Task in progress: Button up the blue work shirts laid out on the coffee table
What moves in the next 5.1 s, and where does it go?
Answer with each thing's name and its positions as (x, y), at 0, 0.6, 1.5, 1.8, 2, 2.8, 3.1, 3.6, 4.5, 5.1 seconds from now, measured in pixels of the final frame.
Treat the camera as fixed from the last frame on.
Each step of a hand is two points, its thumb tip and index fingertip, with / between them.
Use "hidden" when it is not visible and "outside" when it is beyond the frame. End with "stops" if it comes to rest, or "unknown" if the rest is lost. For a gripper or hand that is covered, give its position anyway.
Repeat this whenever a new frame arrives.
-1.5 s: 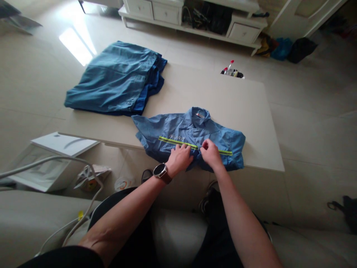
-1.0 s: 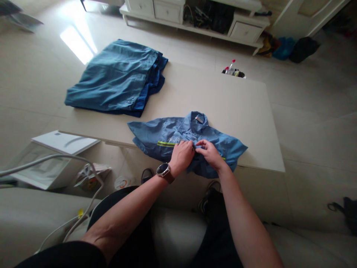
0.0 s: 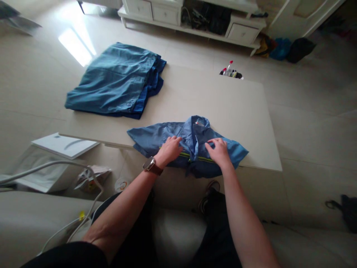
blue work shirt with yellow stripes: (191, 149) (192, 155) (224, 196) (205, 116) (200, 128) (200, 113) (201, 114) (203, 115) (206, 116) (209, 113)
left hand: (180, 147)/(181, 141) (158, 137)/(159, 137) (109, 108)/(115, 108) outside (168, 84)/(158, 69) (172, 123)/(171, 115) (163, 131)/(159, 120) (164, 132)/(159, 122) (156, 132)/(153, 131) (172, 129)/(177, 129)
right hand: (207, 145)/(208, 144) (230, 150)/(229, 152) outside outside (250, 96)/(253, 90) (223, 135)/(224, 128) (215, 143)/(216, 136) (214, 145)/(215, 137) (212, 153)/(211, 150) (207, 157)/(204, 151)

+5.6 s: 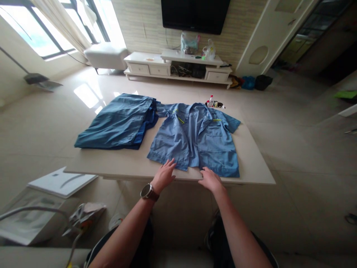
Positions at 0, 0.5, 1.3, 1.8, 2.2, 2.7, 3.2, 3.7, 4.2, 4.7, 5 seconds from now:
left hand: (173, 176)/(177, 164) (174, 178)/(178, 168) (182, 165)/(183, 167) (188, 166)/(191, 165) (190, 165)/(190, 167) (193, 168)/(192, 165) stops
right hand: (201, 181)/(199, 176) (209, 164)/(208, 161) (212, 159)/(213, 156) (203, 162)/(204, 160) (200, 163)/(200, 163) (196, 165)/(195, 165) (195, 167)/(193, 165) (195, 167)/(191, 166) (193, 168)/(190, 166) (194, 169)/(190, 165) (193, 167)/(191, 169)

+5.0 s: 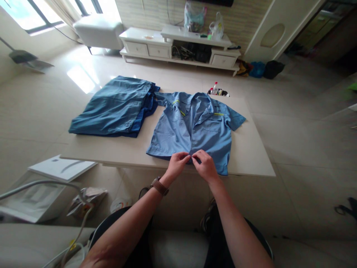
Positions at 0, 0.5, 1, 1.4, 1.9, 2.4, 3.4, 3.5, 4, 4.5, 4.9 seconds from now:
blue work shirt with yellow stripes: (192, 132) (191, 132) (191, 132) (191, 132) (192, 134) (190, 139) stops
left hand: (192, 156)/(192, 157) (192, 157)/(190, 159) (191, 157)/(189, 158) (195, 162)/(187, 155) (189, 166)/(188, 160) (177, 166)/(176, 163) (184, 163)/(187, 163) (186, 161)/(188, 160) (189, 160)/(191, 159) (191, 159)/(190, 158) (193, 160)/(191, 157)
right hand: (193, 157)/(191, 159) (193, 158)/(190, 162) (192, 159)/(189, 160) (192, 157)/(193, 157) (195, 161)/(194, 159) (194, 166)/(194, 163) (196, 163)/(195, 163) (197, 161)/(196, 159) (194, 160)/(196, 153) (193, 160)/(191, 153) (193, 160)/(191, 153)

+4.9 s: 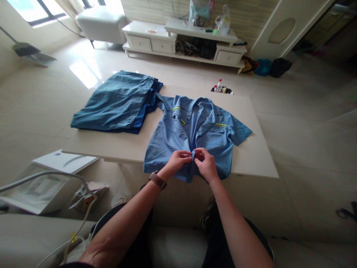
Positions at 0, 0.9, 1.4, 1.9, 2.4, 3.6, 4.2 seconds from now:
left hand: (195, 159)/(193, 156) (192, 156)/(194, 157) (190, 156)/(194, 157) (192, 157)/(195, 159) (195, 155)/(194, 158) (195, 155)/(190, 159) (193, 158)/(187, 161)
right hand: (195, 158)/(193, 151) (196, 155)/(196, 150) (195, 155)/(193, 150) (196, 153)/(196, 150) (195, 157)/(195, 149) (194, 157)/(191, 159) (193, 161)/(187, 162)

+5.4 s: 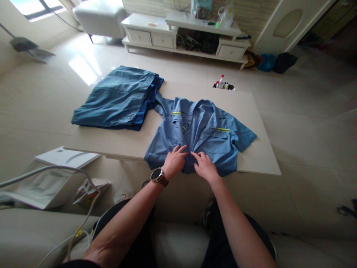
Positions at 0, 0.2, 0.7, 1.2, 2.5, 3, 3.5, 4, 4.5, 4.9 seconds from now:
left hand: (184, 159)/(189, 155) (180, 156)/(182, 157) (178, 155)/(178, 156) (185, 155)/(184, 151) (194, 154)/(192, 154) (194, 154)/(194, 155) (194, 151)/(193, 152) (193, 154)/(194, 152) (193, 156)/(195, 155) (191, 156)/(194, 154)
right hand: (196, 163)/(191, 153) (196, 163)/(193, 157) (194, 163)/(192, 158) (198, 156)/(196, 154) (195, 156)/(198, 149) (196, 154)/(199, 148) (193, 154)/(194, 152) (195, 152)/(195, 151) (197, 151)/(199, 152) (196, 152)/(195, 154)

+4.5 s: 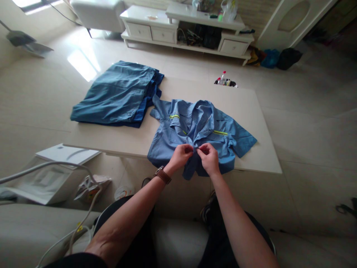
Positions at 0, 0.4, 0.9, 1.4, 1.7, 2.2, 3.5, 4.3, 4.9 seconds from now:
left hand: (193, 154)/(195, 152) (191, 153)/(195, 151) (195, 149)/(191, 147) (197, 149)/(188, 143) (197, 153)/(192, 144) (193, 158)/(193, 147) (184, 143)/(182, 142) (195, 134)/(193, 133) (191, 145)/(191, 142)
right hand: (197, 148)/(200, 150) (196, 150)/(195, 152) (196, 151)/(194, 153) (197, 148)/(198, 149) (197, 149)/(198, 150) (201, 146)/(201, 149) (196, 150)/(195, 149) (206, 147)/(212, 145) (204, 146)/(208, 143)

